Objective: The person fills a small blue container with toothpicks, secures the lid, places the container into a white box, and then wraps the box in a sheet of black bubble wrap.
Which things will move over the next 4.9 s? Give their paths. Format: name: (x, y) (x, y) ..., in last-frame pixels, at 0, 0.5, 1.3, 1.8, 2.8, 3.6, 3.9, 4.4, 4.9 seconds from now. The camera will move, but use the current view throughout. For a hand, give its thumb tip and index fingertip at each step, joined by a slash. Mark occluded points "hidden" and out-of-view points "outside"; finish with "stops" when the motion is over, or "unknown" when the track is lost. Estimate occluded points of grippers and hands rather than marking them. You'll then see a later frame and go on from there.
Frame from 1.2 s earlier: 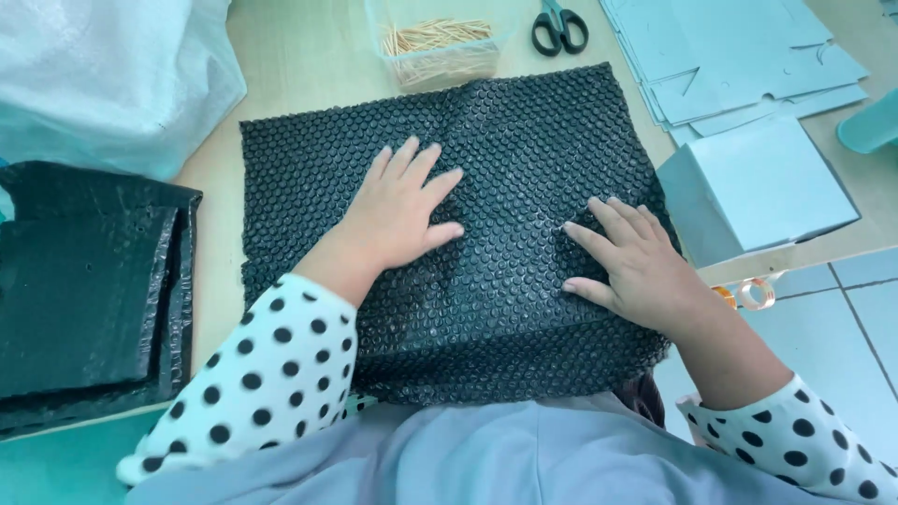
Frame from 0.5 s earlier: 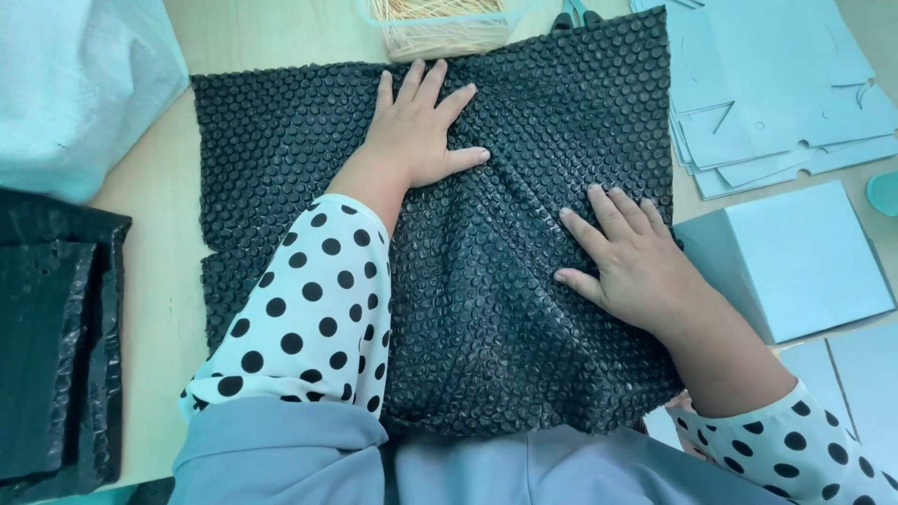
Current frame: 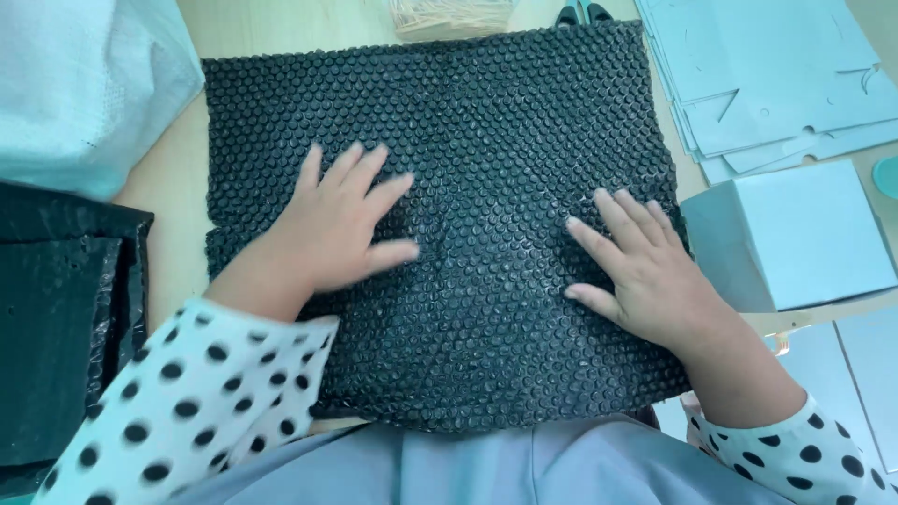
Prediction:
white cardboard box: (790, 236) (790, 236) (790, 236) (792, 245) (854, 241) (435, 200) (427, 204) (436, 217) (441, 216)
left hand: (421, 248)/(413, 174) (360, 362)/(345, 282) (585, 424)/(616, 372) (727, 302)/(696, 234) (736, 391)/(735, 262) (375, 301)/(371, 233) (370, 287)/(368, 229) (371, 297)/(377, 248) (256, 336)/(237, 289)
right hand: (572, 292)/(572, 222) (584, 296)/(580, 233) (746, 335)/(762, 333) (837, 307)/(872, 268) outside (500, 266)/(533, 217) (488, 272)/(516, 221) (498, 291)/(526, 243) (495, 286)/(518, 241)

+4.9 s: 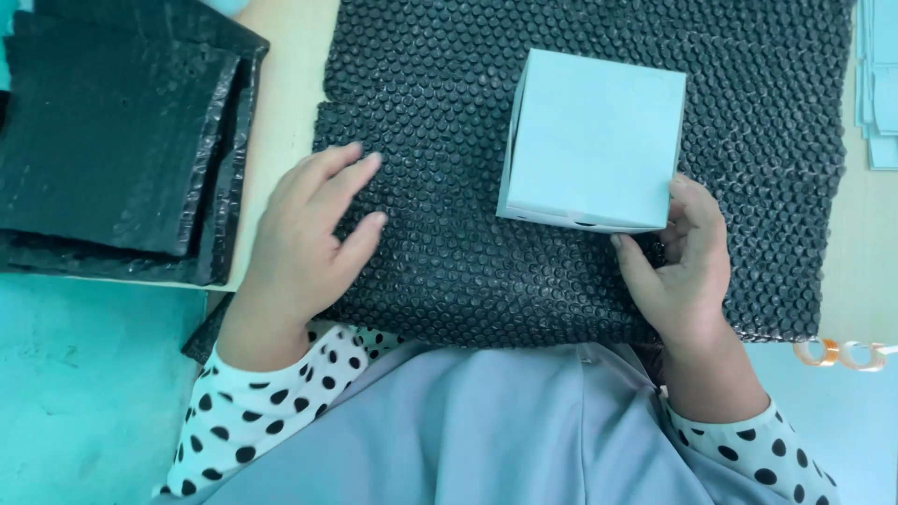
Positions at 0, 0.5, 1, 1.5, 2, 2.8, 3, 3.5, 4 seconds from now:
black bubble wrap sheet: (582, 151) (582, 151) (571, 149) (605, 170) (658, 168) (649, 166) (644, 171) (624, 165) (621, 162)
white cardboard box: (593, 140) (590, 141) (587, 130) (583, 130) (615, 126) stops
left hand: (379, 212)/(378, 156) (360, 332)/(345, 316) (352, 315)/(354, 292) (404, 305)/(414, 276) (597, 361)/(588, 339) (607, 174)/(620, 108) (603, 192)/(627, 119) (617, 201)/(642, 121) (633, 207)/(647, 119)
right hand: (621, 234)/(680, 189) (613, 240)/(671, 189) (606, 219)/(667, 171) (602, 218)/(662, 169) (670, 228)/(709, 169) (574, 228)/(602, 167) (588, 243)/(612, 184) (600, 234)/(622, 182) (613, 267)/(673, 201)

